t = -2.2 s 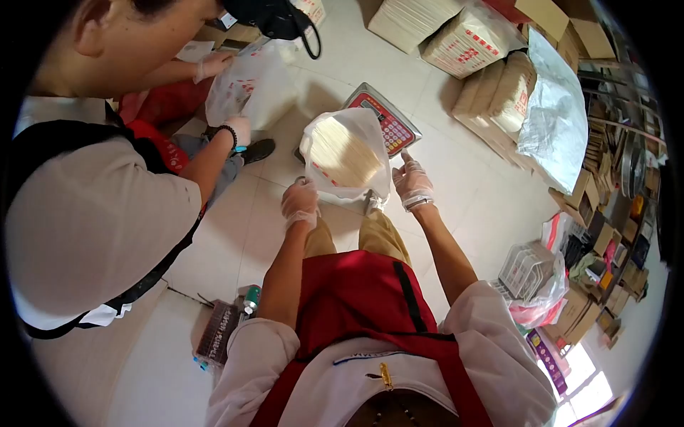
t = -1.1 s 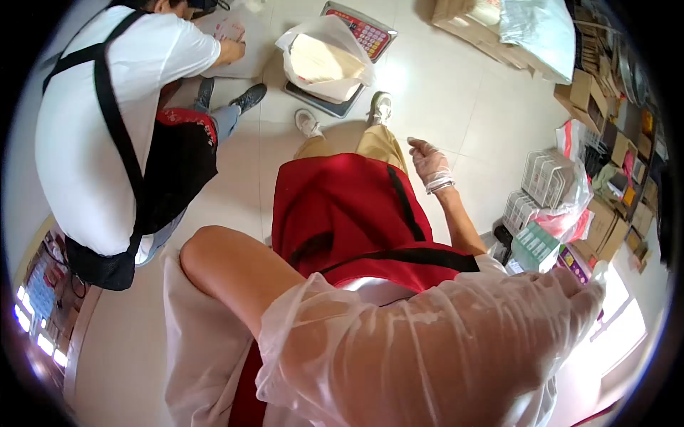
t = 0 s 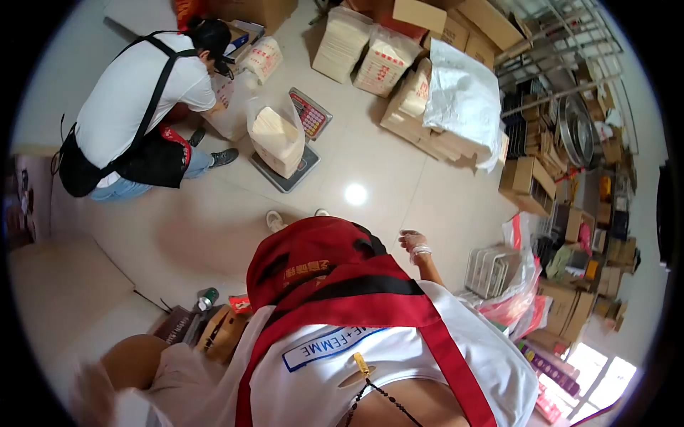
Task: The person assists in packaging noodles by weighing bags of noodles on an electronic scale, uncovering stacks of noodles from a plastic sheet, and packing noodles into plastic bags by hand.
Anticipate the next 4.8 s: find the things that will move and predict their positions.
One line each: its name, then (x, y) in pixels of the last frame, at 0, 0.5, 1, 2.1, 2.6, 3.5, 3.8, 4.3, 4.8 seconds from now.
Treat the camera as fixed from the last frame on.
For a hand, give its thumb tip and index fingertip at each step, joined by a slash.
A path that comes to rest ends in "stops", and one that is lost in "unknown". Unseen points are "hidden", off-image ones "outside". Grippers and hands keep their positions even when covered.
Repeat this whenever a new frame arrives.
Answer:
left hand: (87, 224)/(92, 207) (141, 295)/(136, 282) (158, 269)/(164, 266) (245, 257)/(245, 255) (256, 270)/(255, 263) (246, 276)/(249, 274) (235, 286)/(239, 287) (234, 286)/(235, 282) (228, 289)/(232, 288)
right hand: (406, 236)/(401, 234) (392, 232)/(387, 232) (384, 227)/(380, 227) (384, 232)/(381, 233) (397, 238)/(394, 238) (393, 277)/(389, 277) (382, 288)/(378, 288) (377, 281)/(373, 282) (375, 289)/(370, 289)

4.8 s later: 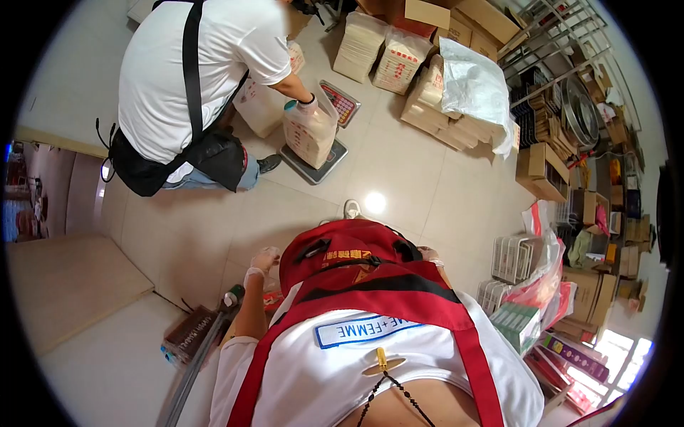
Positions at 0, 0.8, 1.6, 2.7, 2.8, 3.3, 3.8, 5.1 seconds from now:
left hand: (276, 251)/(278, 253) (270, 252)/(275, 256) (277, 254)/(282, 256) (295, 224)/(297, 227) (290, 221)/(293, 224) (266, 240)/(269, 243) (275, 244)/(275, 243) (278, 245)/(274, 245)
right hand: (418, 247)/(414, 248) (415, 251)/(412, 252) (414, 255)/(411, 256) (428, 212)/(424, 213) (423, 227)/(419, 227) (404, 266)/(401, 265) (411, 257)/(407, 256) (407, 260)/(404, 260)

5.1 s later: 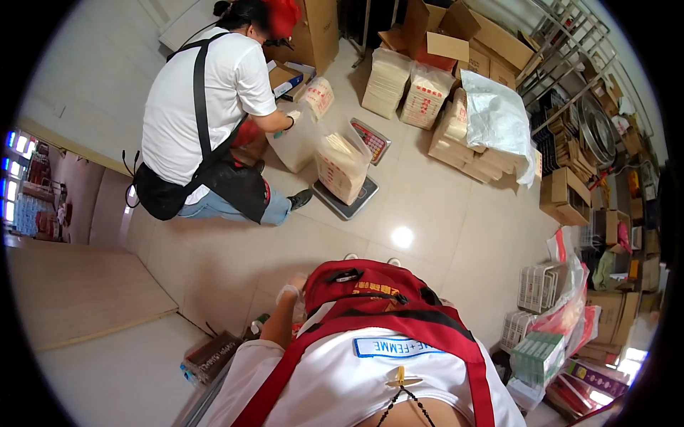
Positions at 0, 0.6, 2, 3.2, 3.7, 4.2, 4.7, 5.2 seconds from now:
right hand: (437, 297)/(434, 296) (437, 298)/(435, 299) (436, 288)/(433, 289) (436, 282)/(433, 283) (436, 287)/(432, 288) stops

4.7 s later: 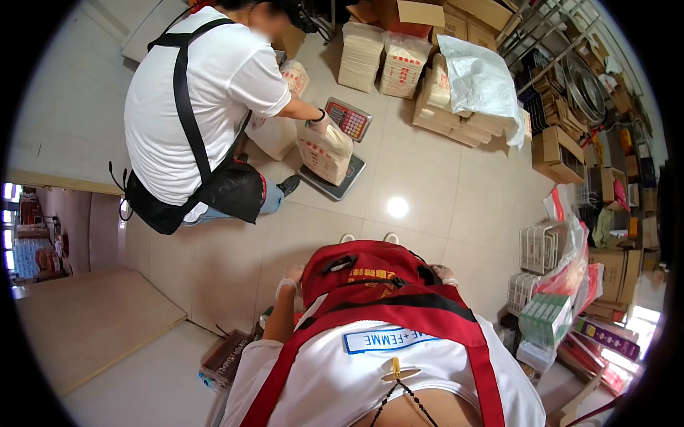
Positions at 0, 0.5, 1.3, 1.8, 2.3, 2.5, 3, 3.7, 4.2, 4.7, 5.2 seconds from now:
left hand: (312, 268)/(310, 266) (314, 273)/(311, 268) (312, 267)/(311, 266) (311, 266)/(310, 263) (336, 210)/(337, 207) (344, 247)/(345, 247) (280, 295)/(282, 292) (301, 278)/(305, 277) (303, 270)/(306, 272) stops
right hand: (432, 266)/(429, 267) (432, 265)/(429, 267) (432, 265)/(429, 267) (434, 261)/(431, 264) (382, 176)/(383, 166) (300, 237)/(295, 225) (429, 218)/(421, 219) (434, 256)/(429, 254) (432, 251)/(427, 252) stops

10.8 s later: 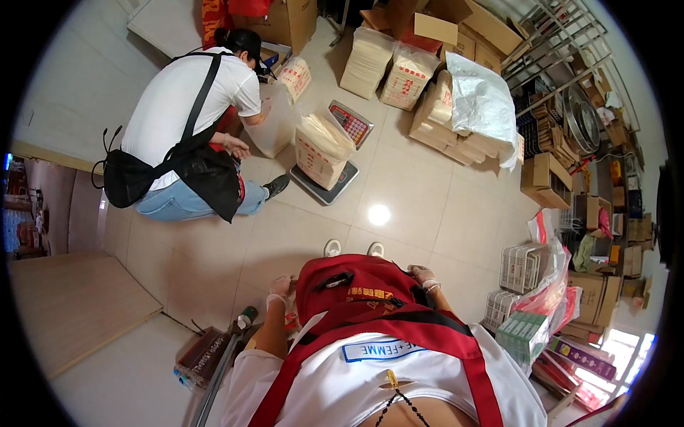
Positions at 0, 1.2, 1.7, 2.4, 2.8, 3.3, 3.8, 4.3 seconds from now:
left hand: (290, 275)/(294, 276) (287, 273)/(293, 274) (288, 273)/(294, 273) (289, 275)/(294, 275) (289, 275)/(294, 275) (289, 276)/(295, 276) (291, 273)/(296, 273) (343, 158)/(341, 140)
right hand: (412, 267)/(408, 268) (412, 264)/(408, 265) (412, 265)/(408, 265) (412, 266)/(407, 267) (411, 267)/(407, 267) (411, 267)/(407, 268) (411, 270)/(406, 270) (399, 272)/(395, 270)

